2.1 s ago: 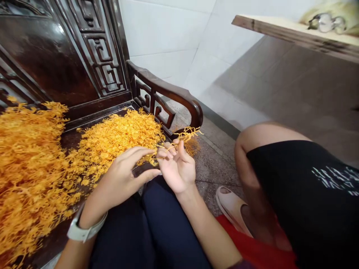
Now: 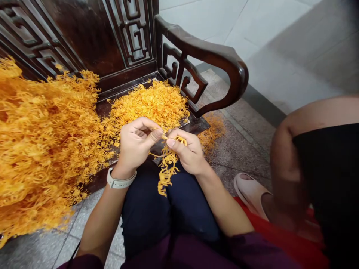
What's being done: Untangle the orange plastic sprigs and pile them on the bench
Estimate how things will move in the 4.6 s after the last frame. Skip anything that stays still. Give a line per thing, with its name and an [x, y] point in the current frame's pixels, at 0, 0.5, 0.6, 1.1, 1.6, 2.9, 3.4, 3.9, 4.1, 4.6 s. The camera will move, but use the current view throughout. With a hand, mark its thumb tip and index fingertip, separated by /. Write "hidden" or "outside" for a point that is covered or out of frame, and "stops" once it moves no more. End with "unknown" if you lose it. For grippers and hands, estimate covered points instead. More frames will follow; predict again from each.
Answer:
orange plastic sprig: [168, 158] [173, 154] [170, 146] [171, 142] [169, 145] [168, 147] [170, 148] [172, 145] [172, 145] [169, 143]
left hand: [169, 131]/[160, 131] [137, 106]/[136, 111] [134, 100]/[133, 102] [173, 132]/[169, 122] [167, 130]/[166, 129] [165, 123]/[160, 131] [168, 125]/[163, 133] [172, 125]/[163, 135] [168, 122]/[161, 132] [144, 101]/[141, 101]
right hand: [166, 139]/[169, 150] [182, 130]/[182, 140] [179, 126]/[180, 135] [175, 126]/[179, 130] [169, 139]/[182, 138] [168, 140]/[166, 138] [168, 138]/[172, 139] [167, 137]/[171, 135] [167, 135]/[168, 133] [171, 129]/[171, 129]

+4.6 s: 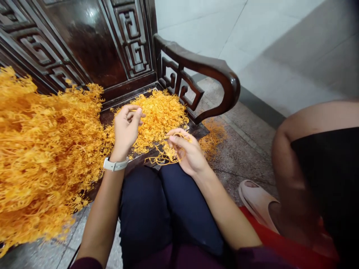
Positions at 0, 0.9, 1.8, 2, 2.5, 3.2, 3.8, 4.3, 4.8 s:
orange plastic sprig: [167, 149] [164, 145] [163, 148] [165, 148] [162, 152] [164, 146] [161, 138] [154, 138] [150, 144]
left hand: [144, 110]/[141, 111] [164, 133]/[161, 135] [165, 137]/[162, 141] [166, 135]/[162, 139] [161, 138]/[160, 143] [146, 111]/[145, 103] [159, 124]/[159, 131] [151, 131]/[154, 137] [150, 137]/[155, 146]
right hand: [169, 136]/[169, 136] [166, 141]/[167, 136] [163, 138]/[166, 138] [162, 138]/[164, 143] [163, 147]/[167, 153] [171, 134]/[169, 132] [163, 129]/[165, 129] [154, 128]/[158, 129] [151, 134]/[159, 134]

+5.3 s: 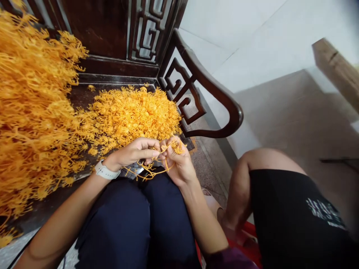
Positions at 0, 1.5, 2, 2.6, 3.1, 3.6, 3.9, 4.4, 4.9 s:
orange plastic sprig: [158, 158] [153, 153] [157, 153] [152, 159] [157, 162] [155, 160] [152, 165] [153, 172] [152, 162]
left hand: [161, 154]/[159, 158] [162, 141]/[158, 138] [158, 139]/[155, 139] [155, 144]/[152, 148] [127, 122]/[129, 132] [163, 148]/[162, 142] [161, 152]/[157, 151] [150, 156]/[141, 154] [137, 118]/[137, 112]
right hand: [166, 147]/[170, 147] [171, 139]/[160, 132] [171, 142]/[169, 139] [157, 153]/[158, 155] [168, 150]/[171, 151] [167, 146]/[171, 144] [165, 151]/[166, 147] [169, 159]/[171, 152] [175, 141]/[169, 136]

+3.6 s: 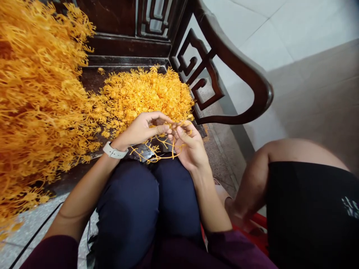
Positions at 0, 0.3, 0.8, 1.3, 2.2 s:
orange plastic sprig: [164, 142] [161, 147] [161, 153] [161, 145] [164, 139]
left hand: [173, 130]/[172, 125] [170, 133]/[166, 134] [158, 136]/[149, 136] [146, 98]/[146, 93] [175, 134]/[170, 127]
right hand: [177, 128]/[182, 126] [174, 132]/[175, 130] [178, 140]/[181, 134] [186, 124]/[179, 118] [176, 126]/[175, 126]

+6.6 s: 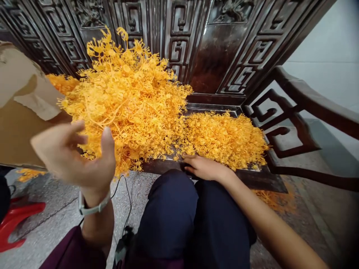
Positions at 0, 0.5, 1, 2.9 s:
right hand: [185, 167]/[183, 168] [138, 137]/[138, 117] [122, 114]/[120, 79] unknown

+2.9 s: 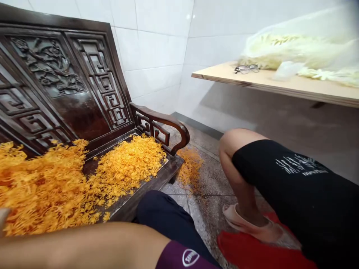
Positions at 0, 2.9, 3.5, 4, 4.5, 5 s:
orange plastic sprig: hidden outside outside outside [163, 124] [182, 165]

